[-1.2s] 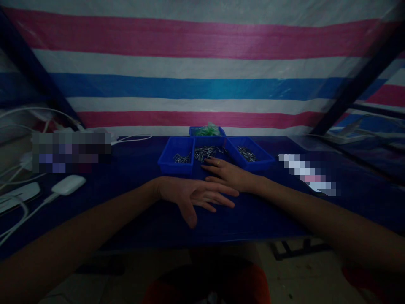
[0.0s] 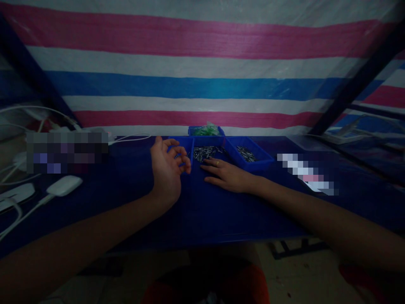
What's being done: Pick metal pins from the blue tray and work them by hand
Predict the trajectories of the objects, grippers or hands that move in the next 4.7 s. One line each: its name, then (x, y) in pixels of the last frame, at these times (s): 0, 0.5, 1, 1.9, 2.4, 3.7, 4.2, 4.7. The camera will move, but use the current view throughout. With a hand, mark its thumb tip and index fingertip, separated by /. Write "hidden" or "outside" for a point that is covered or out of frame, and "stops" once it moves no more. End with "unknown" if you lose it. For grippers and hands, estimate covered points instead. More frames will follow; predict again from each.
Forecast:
left hand: (159, 136)/(177, 143) (212, 225)/(208, 229) (214, 217)/(203, 223) (219, 215)/(201, 214) (215, 201)/(205, 201) (206, 175)/(202, 176) (210, 178)/(209, 176) (207, 181)/(206, 177)
right hand: (206, 182)/(200, 167) (206, 181)/(200, 166) (207, 181)/(200, 167) (206, 179)/(199, 164) (215, 170)/(212, 172) (216, 175)/(220, 177) (212, 179)/(219, 180) (215, 184)/(216, 179)

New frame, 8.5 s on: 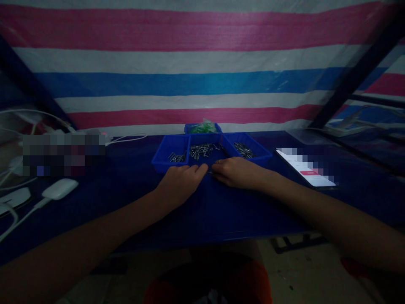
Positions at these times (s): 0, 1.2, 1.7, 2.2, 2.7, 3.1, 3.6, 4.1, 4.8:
left hand: (203, 175)/(199, 175) (195, 176)/(196, 177) (197, 177)/(198, 178) (195, 177)/(196, 177) (199, 178)/(197, 179) (201, 179)/(197, 179) (199, 178)/(198, 179) (202, 177)/(198, 179) (203, 179)/(199, 180)

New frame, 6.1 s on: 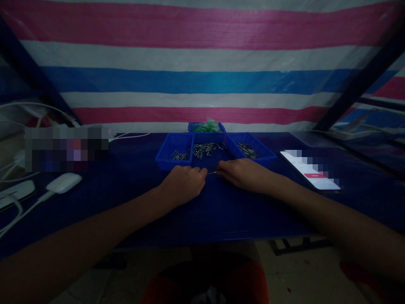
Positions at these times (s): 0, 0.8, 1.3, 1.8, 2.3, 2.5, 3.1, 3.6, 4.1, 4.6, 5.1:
right hand: (219, 174)/(222, 175) (218, 175)/(223, 176) (221, 177)/(221, 175) (217, 179)/(217, 178) (217, 181)/(214, 176) (217, 179)/(215, 174) (222, 172)/(219, 172) (223, 175)/(222, 174) (219, 182)/(220, 181) (219, 182)/(216, 182) (219, 182)/(215, 182)

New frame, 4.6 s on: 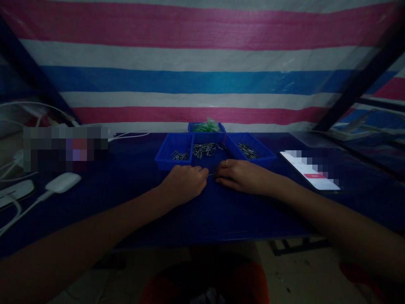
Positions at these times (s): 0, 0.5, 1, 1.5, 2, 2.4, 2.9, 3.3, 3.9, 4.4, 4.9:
thin metal pin: (212, 175) (212, 175) (211, 175) (213, 172) (212, 164) (210, 169) (210, 160) (239, 121) hidden hidden hidden
left hand: (206, 178)/(202, 178) (205, 178)/(201, 180) (205, 177)/(201, 179) (204, 175)/(202, 176) (206, 176)/(201, 176) (206, 177)/(201, 176) (206, 175)/(207, 159) (206, 178)/(202, 176) stops
right hand: (218, 182)/(216, 182) (218, 182)/(215, 182) (219, 182)/(216, 182) (219, 184)/(213, 182) (219, 174)/(213, 171) (218, 182)/(211, 180) (216, 176)/(205, 164) (226, 149)/(230, 123) (213, 177)/(208, 161) (207, 176)/(204, 161) (212, 177)/(209, 169)

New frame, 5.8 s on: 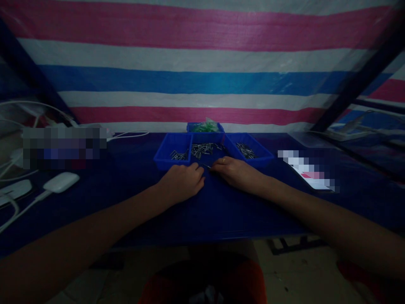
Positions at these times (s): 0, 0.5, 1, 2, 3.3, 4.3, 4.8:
right hand: (218, 172)/(209, 172) (219, 172)/(215, 174) (216, 178)/(211, 177) (217, 175)/(216, 175) (217, 176)/(217, 177) stops

